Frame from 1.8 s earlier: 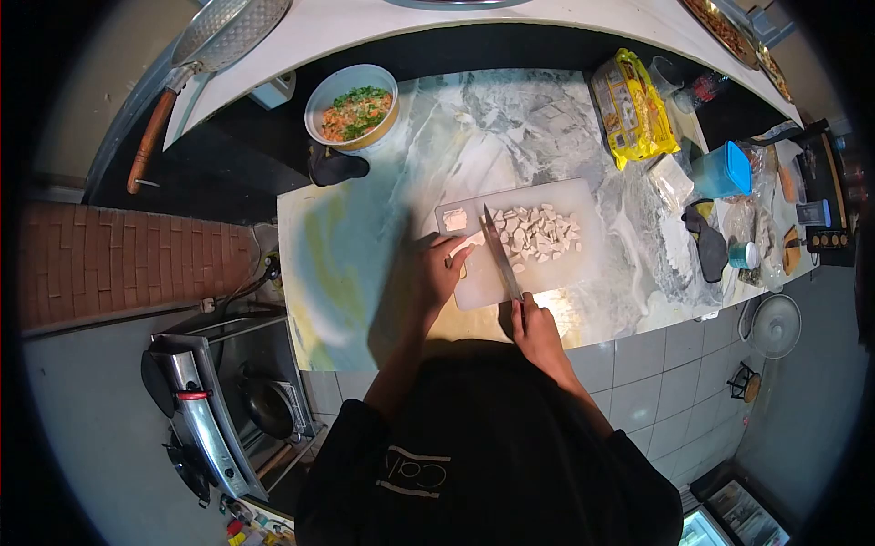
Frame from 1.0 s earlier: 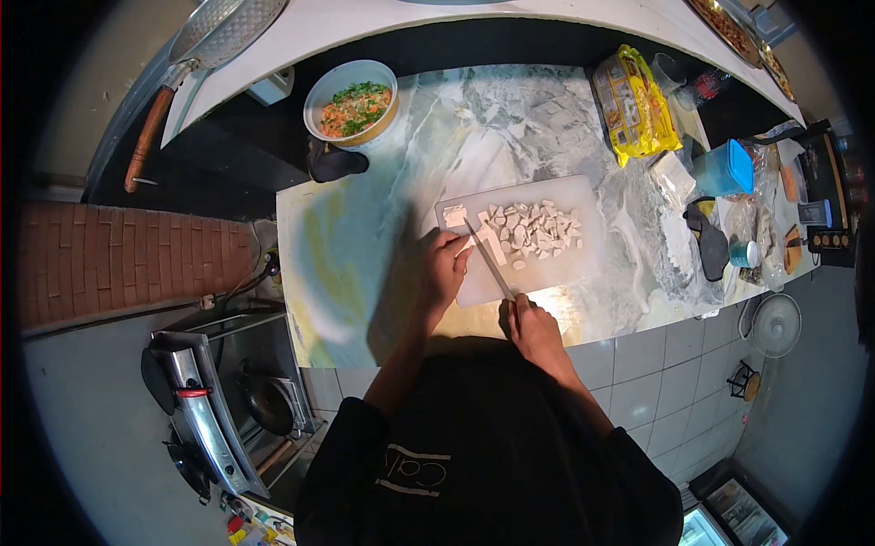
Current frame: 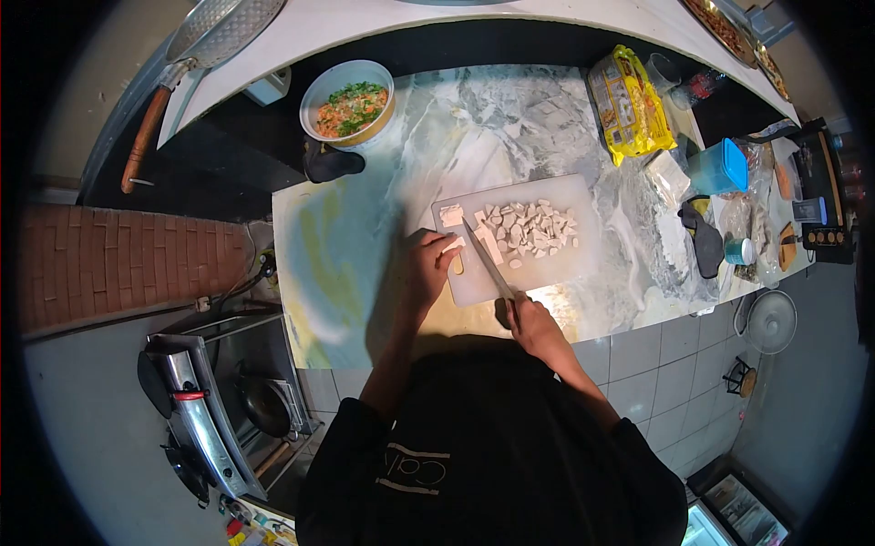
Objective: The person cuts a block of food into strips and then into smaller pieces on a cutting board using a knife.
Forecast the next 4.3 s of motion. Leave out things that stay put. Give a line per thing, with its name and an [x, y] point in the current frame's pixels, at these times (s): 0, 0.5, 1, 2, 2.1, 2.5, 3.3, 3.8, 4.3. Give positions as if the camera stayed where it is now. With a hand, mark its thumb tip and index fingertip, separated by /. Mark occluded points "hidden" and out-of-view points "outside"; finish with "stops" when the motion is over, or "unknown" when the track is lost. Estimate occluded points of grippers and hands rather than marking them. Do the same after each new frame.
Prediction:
kitchen knife: [491, 265] [504, 254] [499, 264] [489, 265] [489, 265] [491, 265] [505, 249] stops
pale pink food strip: [454, 244] [470, 237] [470, 238] [464, 242] [464, 242] [464, 241] [463, 245] [476, 234] [476, 232]
left hand: [458, 246]/[456, 233] [474, 238]/[472, 224] [474, 239]/[473, 223] [463, 246]/[464, 227] [464, 246]/[464, 228] [464, 244]/[464, 229] [466, 245]/[465, 238] [474, 231]/[472, 225] [479, 238]/[477, 221]

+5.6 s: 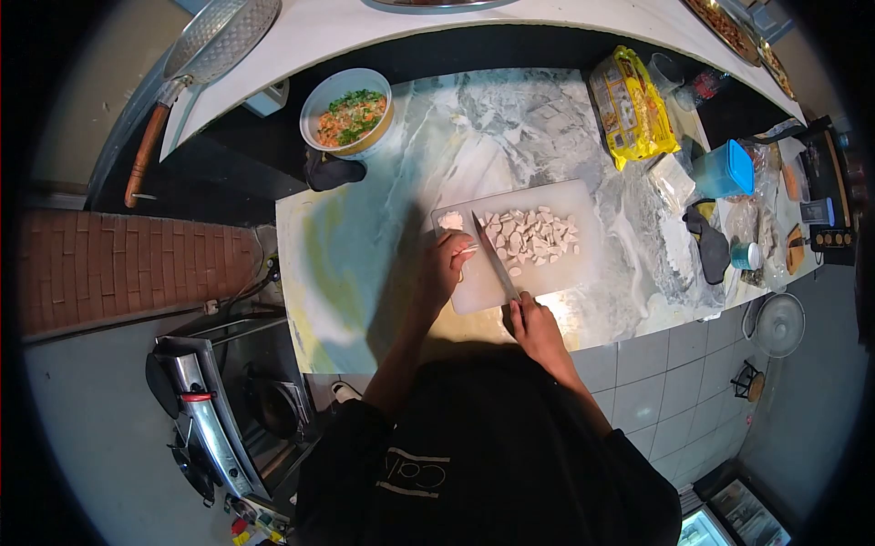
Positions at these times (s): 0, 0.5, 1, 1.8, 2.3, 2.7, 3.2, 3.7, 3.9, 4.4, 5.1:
pale pink food strip: [490, 253] [490, 253] [490, 253] [490, 253] [490, 253] [490, 253] [491, 253] [471, 249] [459, 235] [469, 247] [462, 252]
left hand: [468, 248]/[469, 236] [464, 253]/[464, 241] [467, 250]/[466, 240] [456, 229]/[455, 221] [480, 235]/[479, 222] [478, 232]/[480, 215] [477, 230]/[476, 225] [462, 237]/[461, 232] [459, 233]/[459, 228] [473, 246]/[472, 236] [456, 261]/[456, 245]

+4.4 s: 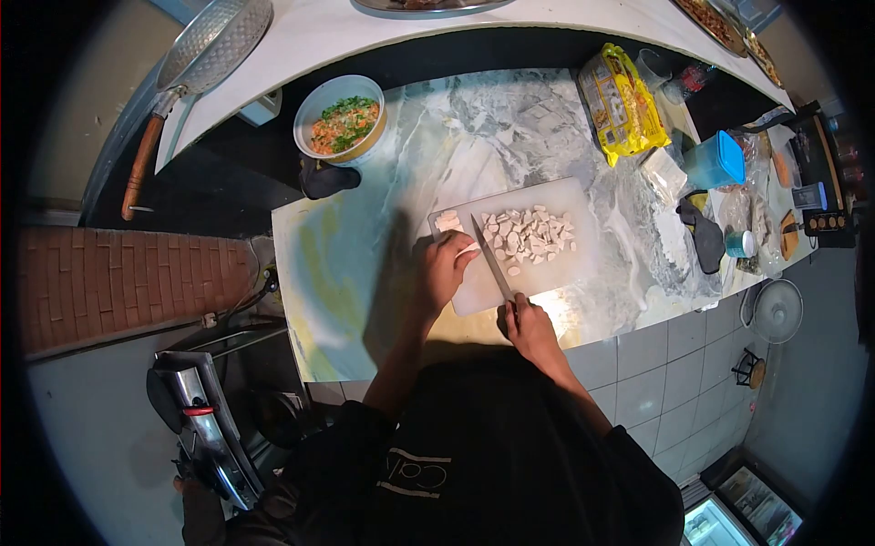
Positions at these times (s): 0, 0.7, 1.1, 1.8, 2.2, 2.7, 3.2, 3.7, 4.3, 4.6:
left hand: [471, 248]/[470, 238] [455, 263]/[455, 248] stops
right hand: [509, 305]/[514, 297] [509, 309]/[512, 296] [508, 314]/[514, 310] [513, 320]/[516, 309] [511, 324]/[514, 302] [512, 322]/[516, 310] [512, 311]/[518, 316] [505, 303]/[510, 304] [517, 301]/[523, 307] [516, 311]/[523, 313]

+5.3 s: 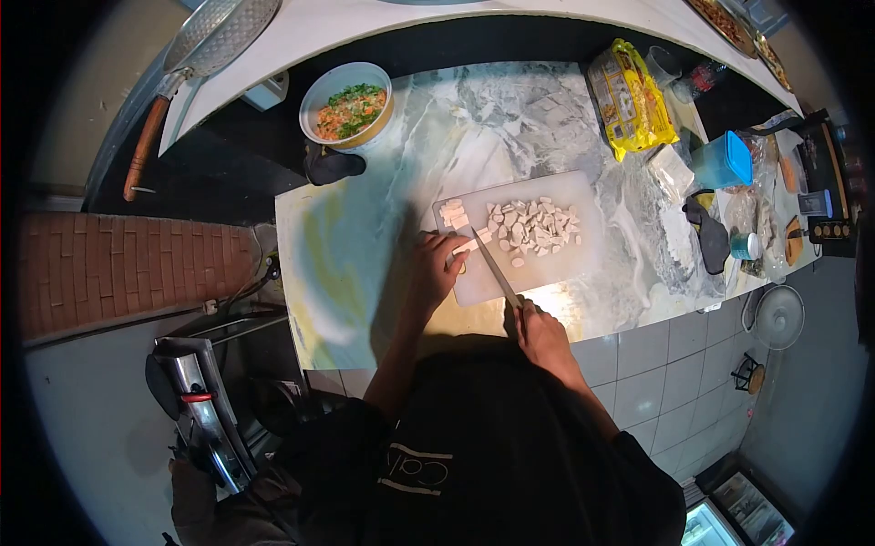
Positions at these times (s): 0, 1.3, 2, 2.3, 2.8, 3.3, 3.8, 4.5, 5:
kitchen knife: [496, 270] [500, 266] [493, 278] [494, 278] [503, 264] [513, 247] stops
left hand: [466, 251]/[466, 238] [461, 254]/[462, 240] [464, 246]/[457, 236] [463, 245]/[459, 235] [457, 241]/[454, 231] [477, 244]/[471, 232] [483, 236]/[477, 228] [458, 230]/[454, 226] [458, 220]/[453, 202]
right hand: [518, 310]/[526, 310] [521, 305]/[526, 302] [518, 313]/[521, 306] [516, 309]/[525, 318] [522, 305]/[523, 302] [523, 289]/[524, 289] stops

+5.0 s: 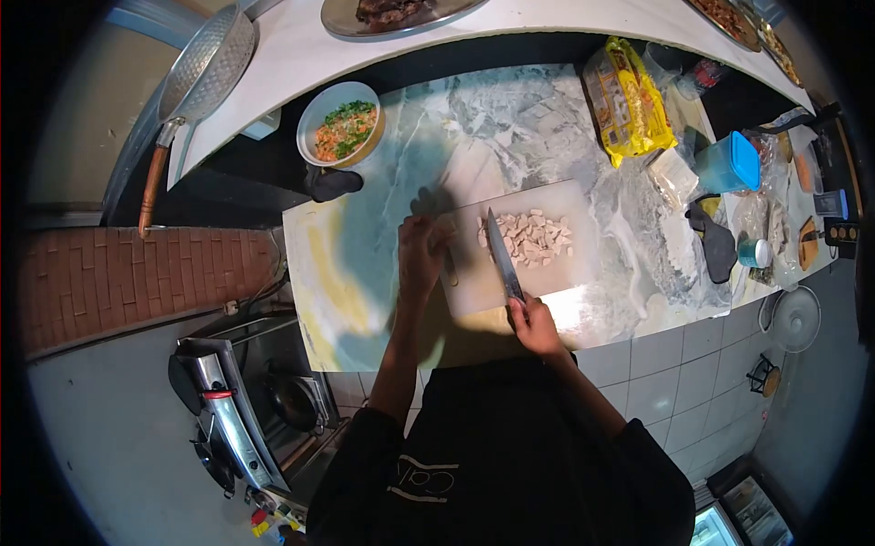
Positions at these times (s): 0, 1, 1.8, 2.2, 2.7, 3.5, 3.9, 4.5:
kitchen knife: [503, 259] [538, 267] [536, 264] [536, 263] [576, 245] [585, 234] [482, 256] [481, 254]
bunch of short pale pink food pieces: [443, 231] [453, 236] [467, 247] [466, 250] [478, 267] [472, 261] stops
left hand: [448, 236]/[442, 218] [453, 240]/[454, 222] [473, 250]/[472, 236] [474, 252]/[472, 239] [482, 275]/[484, 260] [475, 268]/[475, 250] stops
right hand: [513, 297]/[514, 299] [525, 294]/[528, 294] [525, 294]/[527, 295] [527, 292]/[526, 295] [562, 276]/[565, 274] [584, 266]/[588, 269] [500, 299]/[506, 292] [494, 294]/[501, 289]

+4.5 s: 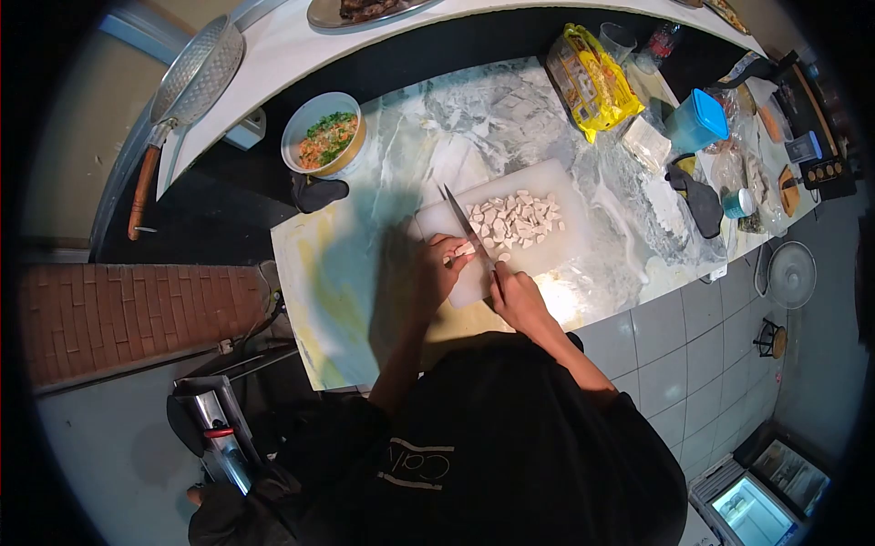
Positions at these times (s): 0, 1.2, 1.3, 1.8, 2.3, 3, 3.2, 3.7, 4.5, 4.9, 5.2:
kitchen knife: [474, 239] [478, 241] [478, 241] [478, 241] [480, 243] [479, 243] [479, 243] [479, 242] [482, 242] [485, 240] [503, 229]
left hand: [472, 253]/[465, 237] [468, 253]/[463, 239] [469, 254]/[464, 240] [469, 255]/[465, 241] [469, 256]/[466, 243] [456, 242]/[458, 239] [456, 241]/[458, 240] [452, 227]/[450, 223] [470, 248]/[469, 240] [476, 269]/[473, 244] [476, 266]/[474, 244]
right hand: [493, 277]/[499, 272] [490, 264]/[492, 275] [489, 263]/[491, 275] [492, 261]/[491, 281] [492, 259]/[491, 281] [490, 258]/[492, 281] [490, 260]/[491, 281] [490, 258]/[491, 281] [493, 259]/[492, 280] [496, 256]/[493, 278] [511, 244]/[506, 268]

